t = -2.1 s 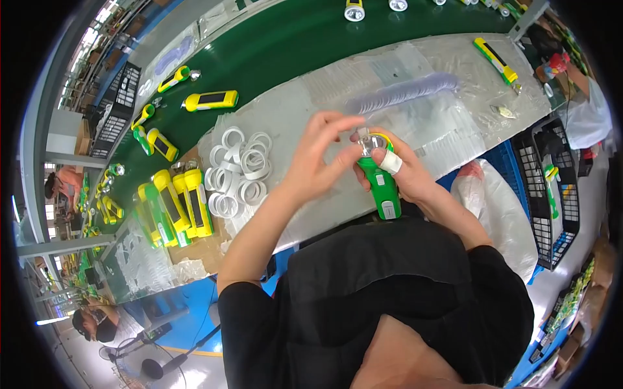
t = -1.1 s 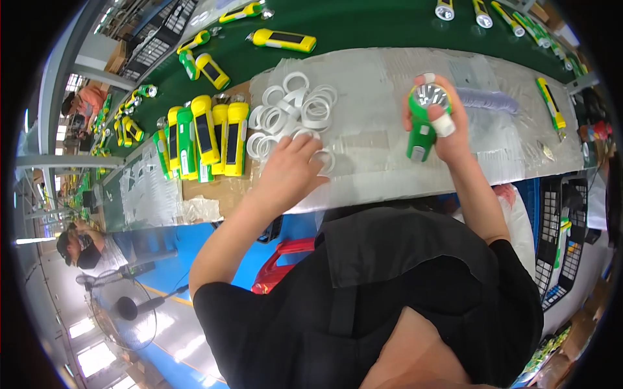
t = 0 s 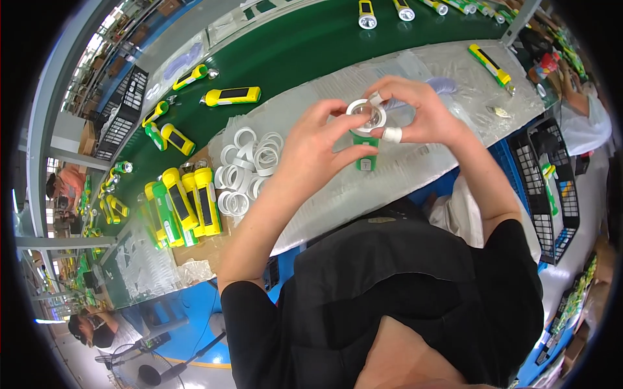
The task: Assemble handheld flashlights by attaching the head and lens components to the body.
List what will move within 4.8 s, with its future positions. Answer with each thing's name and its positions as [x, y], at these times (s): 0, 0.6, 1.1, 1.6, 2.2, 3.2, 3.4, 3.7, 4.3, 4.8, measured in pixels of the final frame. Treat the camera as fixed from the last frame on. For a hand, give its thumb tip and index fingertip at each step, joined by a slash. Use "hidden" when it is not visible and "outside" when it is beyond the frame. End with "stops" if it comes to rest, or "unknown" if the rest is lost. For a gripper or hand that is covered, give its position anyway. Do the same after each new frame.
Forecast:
green and yellow flashlight: [366, 146] [376, 149] [372, 151] [375, 147] [363, 140] [344, 112] [354, 132] [343, 118] [344, 17] [348, 17]
green and yellow flashlight: [232, 96] [232, 96] [232, 96] [232, 96] [232, 96] [232, 96] [232, 96] [232, 96] [255, 84] [318, 84]
white plastic ring: [366, 116] [382, 114] [380, 119] [388, 108] [361, 109] [324, 84] [331, 93] [320, 79] [348, 22] [350, 25]
clear plastic lens: [366, 116] [382, 113] [382, 117] [373, 111] [363, 106] [327, 105] [332, 112] hidden hidden hidden
left hand: [367, 152]/[367, 119] [387, 141]/[384, 117] [388, 144]/[385, 122] [396, 132]/[392, 109] [373, 132]/[365, 110] [351, 106]/[357, 78] [350, 113]/[365, 89] [284, 72]/[313, 68] [269, 81]/[262, 78] [336, 103]/[338, 91]
right hand: [377, 131]/[371, 94] [413, 114]/[392, 109] [401, 129]/[389, 110] [389, 110]/[403, 92] [359, 154]/[361, 122] [341, 168]/[342, 156] [359, 194]/[341, 176] [355, 112]/[335, 128] [357, 23]/[344, 12] [313, 74]/[315, 79]

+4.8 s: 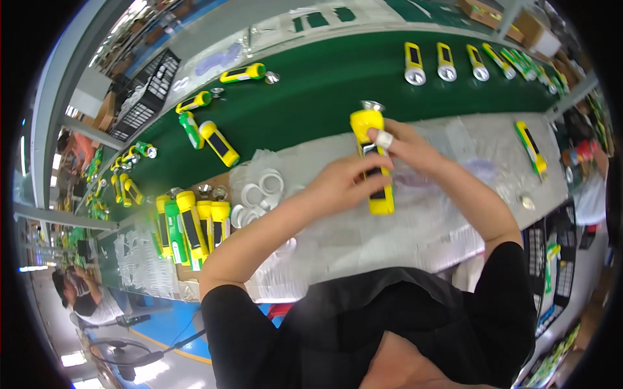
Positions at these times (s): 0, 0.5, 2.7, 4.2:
green and yellow flashlight: [375, 160] [391, 283] [371, 234] [383, 221]
clear plastic lens: hidden hidden [372, 204] [374, 191]
left hand: [385, 180]/[391, 164] [379, 235]/[390, 227] [300, 189]/[289, 171] [369, 219]/[368, 200]
right hand: [367, 133]/[365, 132] [374, 283]/[368, 256] [369, 217]/[359, 189] [366, 213]/[370, 180]

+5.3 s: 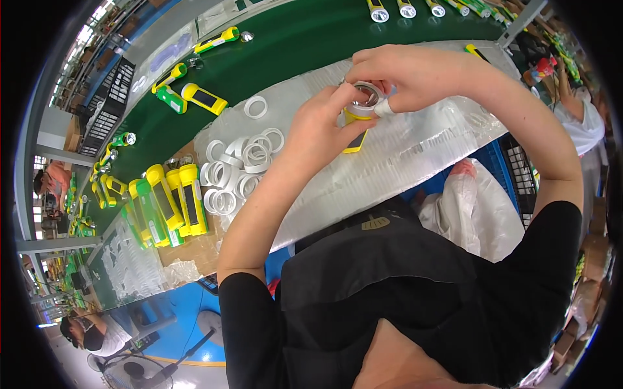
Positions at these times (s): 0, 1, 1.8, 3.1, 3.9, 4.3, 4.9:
green and yellow flashlight: [357, 128] [358, 128] [355, 125] [357, 123] [333, 60] [353, 6] [365, 1]
green and yellow flashlight: [217, 40] [217, 40] [217, 40] [217, 40] [217, 40] [231, 31] [342, 44]
white plastic ring: [365, 98] [370, 90] [363, 90] [368, 86] [346, 48] [366, 19] [378, 9]
left hand: [369, 124]/[361, 100] [377, 114]/[369, 94] [374, 112]/[362, 89] [376, 110]/[367, 87] [339, 73]/[320, 59] [240, 43]/[244, 23] [315, 42]/[307, 37]
right hand: [395, 97]/[366, 89] [370, 110]/[372, 82] [363, 101]/[366, 71] [362, 98]/[368, 73] [345, 42]/[340, 40] [360, 13]/[367, 3] [327, 67]/[327, 49]

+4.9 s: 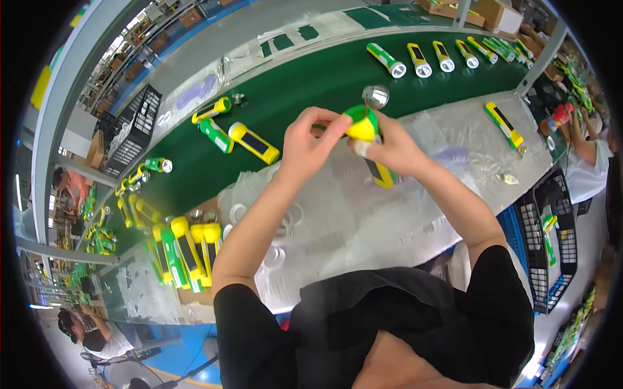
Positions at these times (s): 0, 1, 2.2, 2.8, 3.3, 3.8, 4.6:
green and yellow flashlight: [371, 144] [406, 258] [349, 253] [359, 233] [362, 240] [369, 256] [373, 254]
white plastic ring: [238, 213] [238, 213] [238, 213] [330, 194] [345, 208] [374, 218] [383, 216]
clear plastic lens: hidden hidden [353, 212] [356, 198] [348, 195] [375, 196] hidden
left hand: [343, 120]/[335, 110] [375, 184]/[368, 165] [331, 206]/[329, 180] [333, 201]/[311, 165] [351, 225]/[347, 205] [374, 230]/[373, 203] [390, 214]/[385, 192]
right hand: [354, 146]/[355, 123] [407, 212]/[389, 201] [352, 218]/[339, 201] [351, 207]/[342, 188] [350, 212]/[340, 186] [390, 212]/[382, 182] [390, 200]/[403, 176]

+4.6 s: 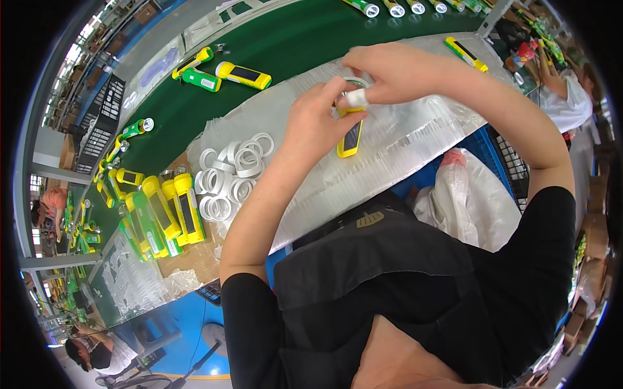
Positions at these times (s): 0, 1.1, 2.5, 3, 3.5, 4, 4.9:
green and yellow flashlight: [350, 128] [349, 132] [351, 132] [340, 128] [308, 62] [350, 16] [350, 16]
green and yellow flashlight: [201, 80] [201, 80] [201, 80] [201, 80] [201, 80] [224, 74] [247, 74]
white plastic ring: [352, 90] [355, 92] [358, 88] [336, 95] [304, 71] [358, 24] [358, 24]
clear plastic lens: hidden hidden hidden [332, 94] [291, 60] hidden hidden
left hand: [362, 116]/[353, 92] [362, 117]/[352, 95] [365, 112]/[354, 91] [354, 111]/[335, 95] [323, 68]/[306, 33] [229, 67]/[222, 68] [257, 80]/[251, 69]
right hand: [359, 97]/[368, 79] [351, 103]/[360, 79] [351, 96]/[366, 76] [329, 143]/[335, 121] [317, 94]/[303, 73] [313, 21]/[298, 21] [287, 48]/[281, 44]

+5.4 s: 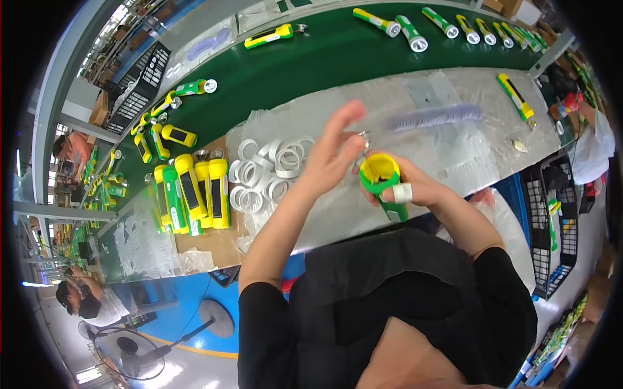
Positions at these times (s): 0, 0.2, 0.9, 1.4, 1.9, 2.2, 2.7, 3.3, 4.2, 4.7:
green and yellow flashlight: [385, 186] [388, 200] [430, 189] [421, 184] [396, 200] [379, 209] [378, 203] [380, 207] [377, 159] [384, 160]
clear plastic lens: hidden hidden hidden hidden [387, 170] [370, 175] [361, 176] [370, 179] [364, 129] [373, 130]
left hand: [357, 130]/[357, 116] [363, 148]/[375, 148] [392, 137]/[384, 111] [385, 137]/[382, 112] [374, 175]/[387, 151] [365, 180]/[377, 162] [364, 185]/[370, 159] [366, 186]/[377, 158] [362, 149]/[350, 134] [377, 161]/[378, 133]
right hand: [379, 191]/[357, 166] [373, 207]/[362, 186] [430, 161]/[414, 148] [420, 153]/[402, 145] [382, 175]/[368, 163] [368, 176]/[352, 168] [366, 173]/[346, 160] [368, 182]/[347, 170] [364, 141]/[363, 119] [385, 142]/[378, 103]

